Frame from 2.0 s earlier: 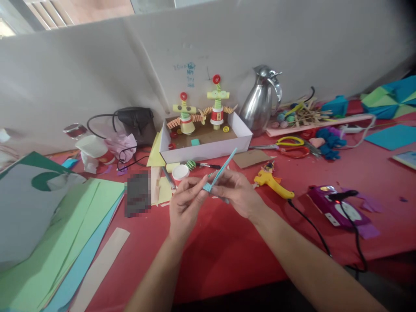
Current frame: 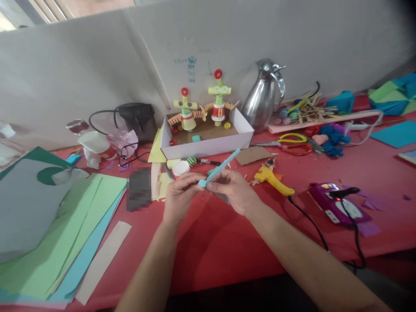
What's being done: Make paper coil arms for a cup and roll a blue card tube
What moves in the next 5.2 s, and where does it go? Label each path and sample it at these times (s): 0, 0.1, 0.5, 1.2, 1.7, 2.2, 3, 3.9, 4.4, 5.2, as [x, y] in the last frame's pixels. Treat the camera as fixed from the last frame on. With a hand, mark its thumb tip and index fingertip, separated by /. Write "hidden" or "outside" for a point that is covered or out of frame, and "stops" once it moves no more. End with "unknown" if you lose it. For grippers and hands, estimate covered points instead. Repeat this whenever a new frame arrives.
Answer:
right hand: [205, 186]/[210, 184] [205, 183]/[214, 182] [205, 180]/[205, 180] [210, 183]/[202, 182] [206, 182]/[204, 184] [207, 184]/[212, 175] [209, 182]/[200, 176] [205, 181]/[203, 178] [210, 181]/[208, 182] [208, 184]/[202, 184]

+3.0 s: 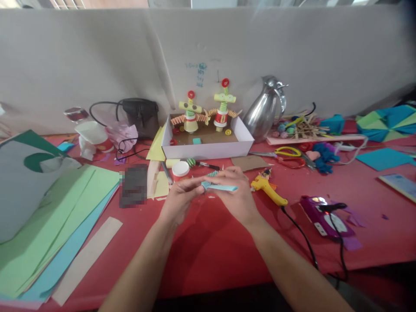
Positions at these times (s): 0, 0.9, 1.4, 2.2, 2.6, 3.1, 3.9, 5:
light blue folded paper strips: [209, 185] [210, 177] [208, 180] [204, 183] [205, 182] [207, 178] [206, 181] [198, 182]
right hand: [209, 185]/[201, 178] [207, 183]/[205, 180] [211, 184]/[208, 185] [208, 186]/[202, 186] [212, 187]/[203, 185] [208, 183]/[208, 184] [208, 186]/[211, 185] [202, 189]/[200, 177]

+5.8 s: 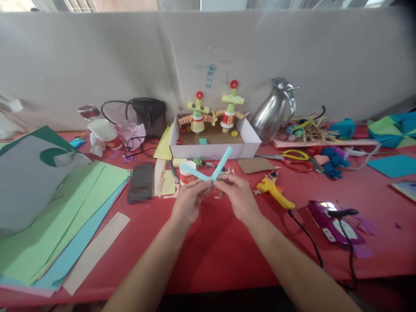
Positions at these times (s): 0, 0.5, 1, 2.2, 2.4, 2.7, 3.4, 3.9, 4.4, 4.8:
light blue folded paper strips: [212, 178] [209, 180] [206, 184] [212, 178] [214, 178] [214, 179] [216, 182] [213, 179] [217, 185] [219, 188]
left hand: [212, 181]/[210, 182] [209, 182]/[208, 183] [207, 182]/[208, 183] [215, 180]/[215, 180] [216, 182]/[215, 178] [211, 180]/[210, 180] [213, 179]/[214, 176] [210, 181]/[208, 176] [214, 188]/[209, 183] [218, 194]/[219, 180]
right hand: [214, 182]/[214, 180] [211, 185]/[209, 181] [218, 186]/[207, 182] [216, 178]/[214, 172] [218, 177]/[216, 172] [217, 179]/[216, 175] [217, 181]/[216, 176] [216, 182]/[213, 175] [217, 187]/[213, 180] [220, 189]/[215, 185]

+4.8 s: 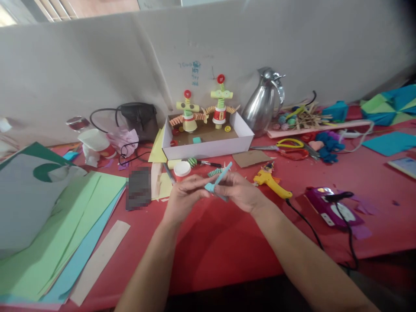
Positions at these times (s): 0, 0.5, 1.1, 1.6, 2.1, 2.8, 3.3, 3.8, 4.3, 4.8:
light blue folded paper strips: [212, 186] [212, 189] [211, 185] [202, 176] [200, 178] [205, 180] [206, 177] [207, 178] [210, 191] [210, 205]
left hand: [212, 192]/[212, 178] [212, 191]/[213, 184] [213, 190]/[212, 182] [202, 178]/[203, 175] [199, 178]/[200, 176] [205, 183]/[205, 171] [205, 181]/[204, 165] [204, 181]/[206, 165] [204, 190]/[208, 184] [204, 209]/[209, 206]
right hand: [212, 188]/[208, 184] [212, 190]/[211, 188] [211, 187]/[212, 181] [207, 181]/[215, 183] [207, 189]/[205, 177] [206, 181]/[208, 181] [207, 180]/[207, 180] [207, 182]/[207, 172] [212, 197]/[209, 191] [211, 208]/[208, 207]

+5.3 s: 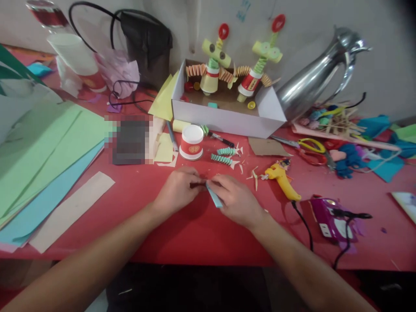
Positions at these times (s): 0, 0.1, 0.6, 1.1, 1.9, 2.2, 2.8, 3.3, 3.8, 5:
light blue folded paper strips: [209, 188] [210, 189] [210, 190] [211, 186] [225, 160] [221, 163] [210, 160] [214, 165] [216, 164] [214, 158]
left hand: [202, 185]/[209, 186] [201, 185]/[210, 185] [202, 186]/[209, 185] [202, 187]/[209, 186] [225, 164]/[222, 156] [219, 166]/[217, 159] [207, 157]/[204, 159] [211, 162]/[210, 162] [214, 166]/[213, 160] [213, 160]/[212, 159]
right hand: [216, 191]/[205, 184] [216, 192]/[205, 184] [213, 190]/[206, 184] [213, 188]/[207, 184] [224, 162]/[223, 157] [223, 166]/[220, 164] [223, 168]/[224, 164] [220, 169]/[213, 167] [220, 168]/[218, 166] [230, 165]/[234, 154]

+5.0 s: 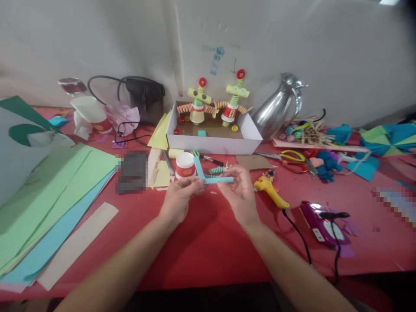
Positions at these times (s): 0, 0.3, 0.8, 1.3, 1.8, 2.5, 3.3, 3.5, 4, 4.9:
light blue folded paper strips: [205, 179] [211, 187] [207, 194] [207, 190] [213, 180] [203, 182] [205, 186] [205, 186] [207, 179] [210, 181]
left hand: [204, 181]/[203, 180] [210, 190]/[213, 185] [202, 197]/[209, 194] [203, 197]/[208, 193] [210, 190]/[210, 178] [202, 181]/[199, 181] [205, 185]/[203, 182] [205, 185]/[204, 182] [205, 184]/[204, 181] [209, 189]/[208, 180]
right hand: [218, 183]/[220, 174] [209, 191]/[207, 185] [212, 195]/[209, 195] [212, 199]/[209, 195] [213, 186]/[211, 188] [218, 184]/[210, 182] [213, 189]/[204, 190] [210, 187]/[206, 189] [211, 184]/[210, 185] [213, 186]/[217, 181]

